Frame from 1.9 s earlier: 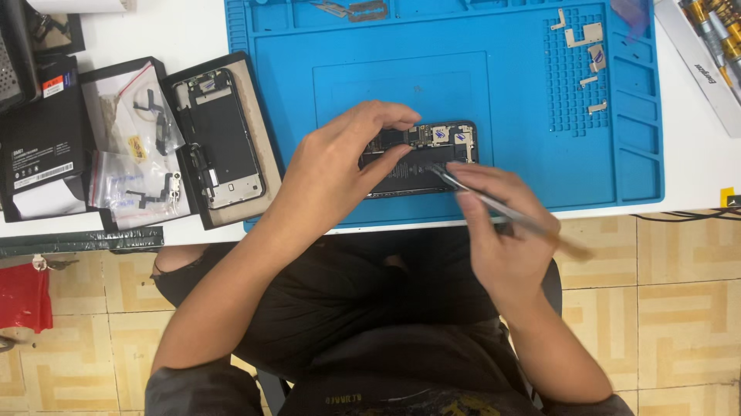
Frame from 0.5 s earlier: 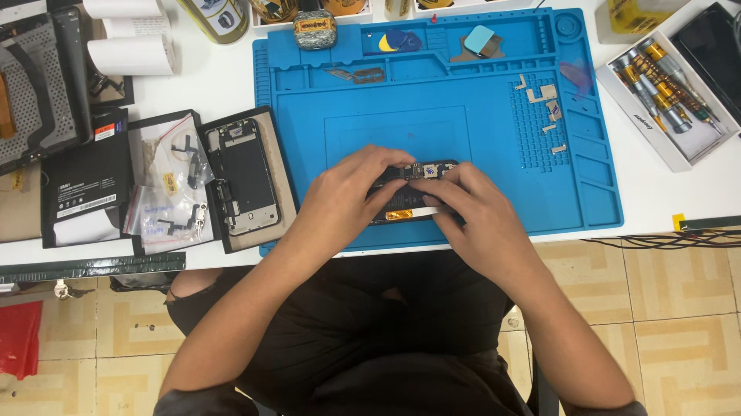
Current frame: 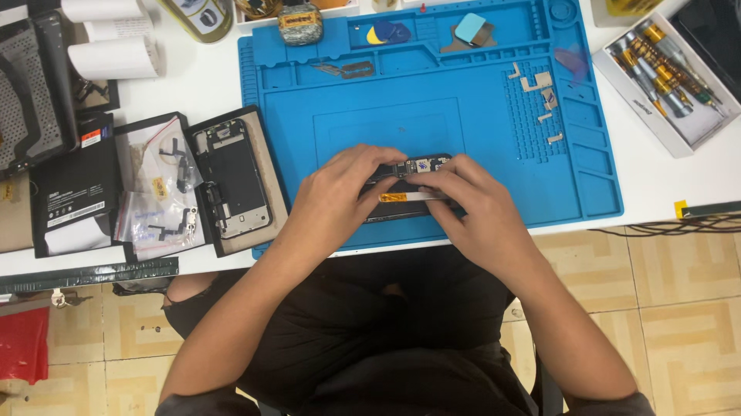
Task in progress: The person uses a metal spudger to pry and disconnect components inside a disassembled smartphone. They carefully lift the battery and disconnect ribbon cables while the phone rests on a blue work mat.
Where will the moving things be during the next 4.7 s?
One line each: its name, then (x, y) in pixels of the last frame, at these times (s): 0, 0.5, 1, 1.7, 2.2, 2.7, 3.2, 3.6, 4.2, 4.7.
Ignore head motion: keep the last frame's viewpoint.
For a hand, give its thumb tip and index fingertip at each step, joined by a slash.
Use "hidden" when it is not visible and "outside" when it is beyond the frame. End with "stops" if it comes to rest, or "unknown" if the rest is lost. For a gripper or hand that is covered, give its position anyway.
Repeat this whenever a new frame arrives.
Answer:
metal tweezers with orange taped end: (424, 195) (494, 246) (458, 236) (453, 233) (456, 231) (460, 231) (485, 216) (487, 207) (493, 179) (496, 168)
left hand: (388, 185)/(401, 158) (400, 177)/(412, 152) (408, 177)/(421, 148) (408, 177)/(418, 145) (406, 177)/(418, 147) (412, 175)/(430, 163) (410, 174)/(428, 160) (402, 169)/(410, 146) (395, 169)/(399, 138) (394, 168)/(397, 139)
right hand: (431, 197)/(410, 180) (473, 230)/(473, 220) (441, 222)/(445, 208) (435, 217)/(442, 199) (439, 217)/(445, 197) (442, 214)/(449, 194) (461, 203)/(458, 190) (460, 199)/(461, 182) (472, 167)/(450, 169) (451, 169)/(443, 162)

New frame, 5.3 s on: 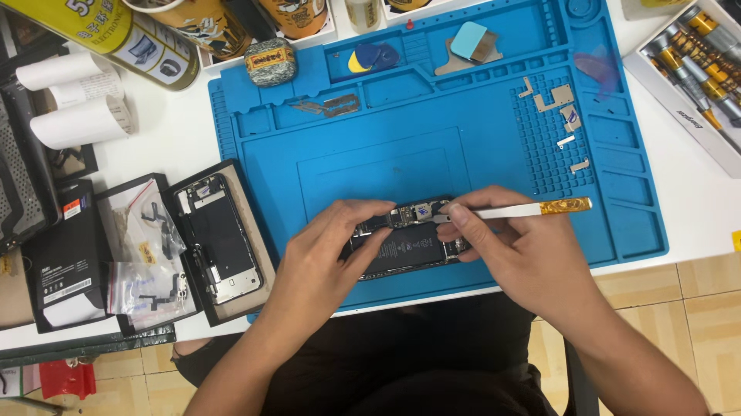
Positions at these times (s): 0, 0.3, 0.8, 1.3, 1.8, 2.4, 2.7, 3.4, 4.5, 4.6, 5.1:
opened smartphone body with battery: (397, 239) (397, 239) (397, 239) (401, 240) (413, 234) (383, 236) (383, 236) (393, 220) stops
metal tweezers with orange taped end: (507, 211) (552, 197) (468, 232) (458, 245) (431, 270) (578, 341) (558, 331) (473, 326) (459, 337) (457, 335) (442, 331)
left hand: (386, 236)/(389, 206) (387, 237)/(391, 202) (392, 237)/(395, 205) (381, 274)/(375, 238) (408, 344)/(384, 275) (424, 306)/(352, 262) (376, 307)/(354, 249) (379, 265)/(371, 249) (383, 265)/(370, 259) (385, 267)/(374, 258) (386, 268)/(382, 244)
right hand: (452, 219)/(445, 212) (504, 197)/(492, 229) (451, 278)/(460, 232) (449, 278)/(448, 228) (411, 300)/(454, 257) (544, 321)/(484, 306) (551, 312)/(491, 302) (428, 299)/(431, 285) (418, 300)/(415, 292) (415, 296)/(415, 287) (409, 301)/(404, 294)

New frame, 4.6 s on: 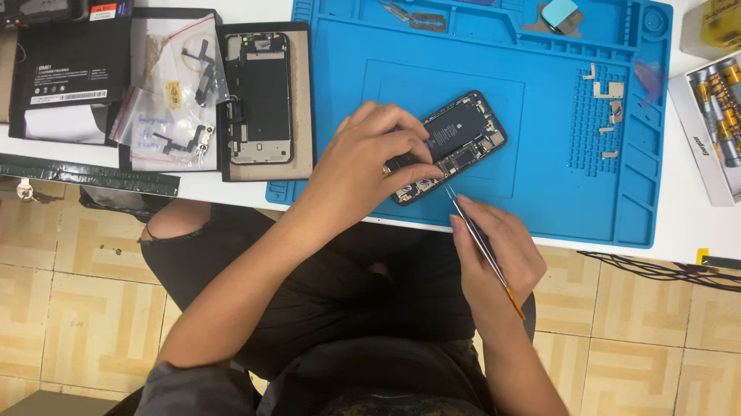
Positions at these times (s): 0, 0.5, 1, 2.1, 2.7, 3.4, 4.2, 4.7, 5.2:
metal tweezers with orange taped end: (486, 253) (473, 247) (475, 254) (477, 257) (478, 257) (479, 258) (535, 237) (491, 183) (493, 176)
left hand: (439, 175)/(429, 166) (440, 176)/(444, 153) (442, 174)/(438, 165) (443, 175)/(442, 170) (447, 176)/(441, 172) (447, 177)/(442, 171) (440, 174)/(433, 172) (436, 185)/(433, 176) (424, 204)/(427, 176)
right hand: (454, 213)/(461, 201) (446, 216)/(449, 204) (446, 217)/(449, 205) (447, 217)/(450, 207) (448, 219)/(452, 207) (450, 218)/(455, 206) (509, 215)/(501, 187) (462, 171)/(451, 168) (463, 171)/(451, 162)

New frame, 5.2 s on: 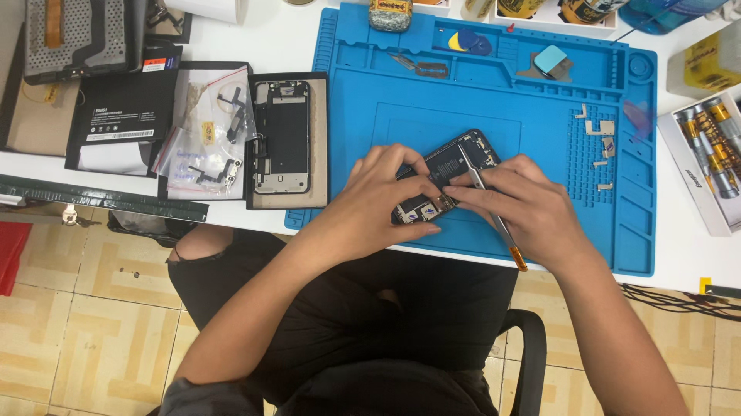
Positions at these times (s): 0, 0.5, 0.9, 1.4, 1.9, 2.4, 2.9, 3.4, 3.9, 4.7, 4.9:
left hand: (429, 232)/(432, 206) (428, 229)/(434, 211) (424, 233)/(437, 209) (425, 231)/(445, 207) (431, 222)/(445, 202) (420, 215)/(438, 200) (416, 215)/(434, 199) (413, 217)/(432, 199) (414, 215)/(432, 202) (421, 222)/(433, 202) (417, 228)/(432, 202)
right hand: (465, 202)/(453, 194) (466, 202)/(456, 192) (465, 202)/(454, 192) (474, 201)/(458, 193) (483, 194)/(457, 190) stops

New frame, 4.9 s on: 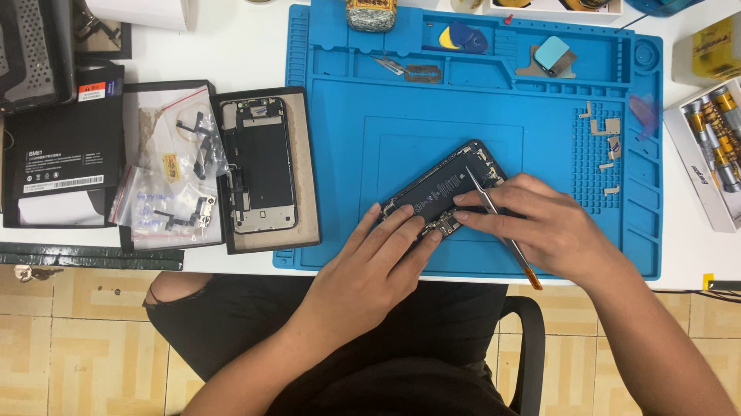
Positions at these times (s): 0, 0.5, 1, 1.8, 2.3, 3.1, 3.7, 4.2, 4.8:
metal tweezers with orange taped end: (502, 228) (490, 241) (485, 242) (482, 242) (482, 243) (487, 241) (475, 237) (483, 233) (518, 165)
left hand: (421, 262)/(436, 234) (421, 262)/(436, 234) (422, 264)/(436, 234) (427, 258)/(436, 235) (430, 254)/(438, 236) (429, 251)/(443, 234) (428, 253)/(444, 236) (435, 254)/(447, 239) (422, 243)/(437, 237)
right hand: (486, 221)/(462, 216) (482, 218)/(448, 227) (470, 228)/(447, 228) (467, 229)/(447, 230) (475, 229)/(448, 230) (479, 231)/(457, 230) (470, 227)/(451, 228) (479, 211)/(450, 224) (472, 191)/(469, 202)

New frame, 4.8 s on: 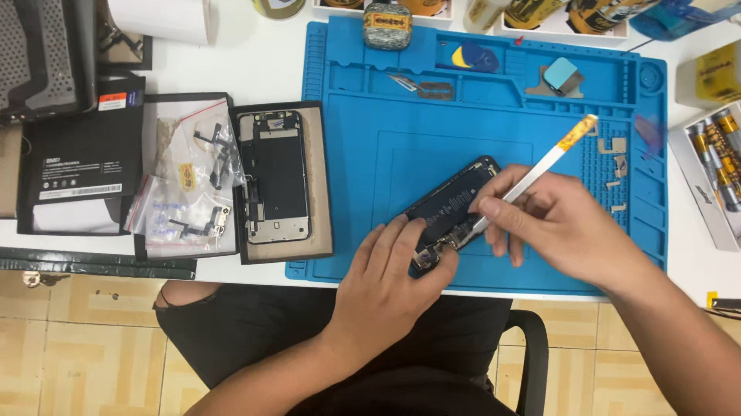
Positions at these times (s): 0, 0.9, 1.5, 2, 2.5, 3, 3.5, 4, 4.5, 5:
opened smartphone body with battery: (456, 216) (442, 217) (443, 215) (441, 215) (442, 215) (443, 214) (442, 215) (446, 215) (456, 213) (462, 214)
metal tweezers with orange taped end: (527, 181) (499, 168) (492, 176) (490, 178) (493, 178) (492, 179) (492, 177) (538, 261) (497, 278) (497, 281)
right hand: (481, 206)/(478, 217) (463, 182)/(466, 201) (456, 191)/(461, 206) (457, 190)/(459, 210) (456, 190)/(461, 211) (459, 188)/(461, 211) (461, 182)/(466, 207) (519, 223)/(488, 227) (492, 255)/(456, 235) (493, 274)/(461, 245)

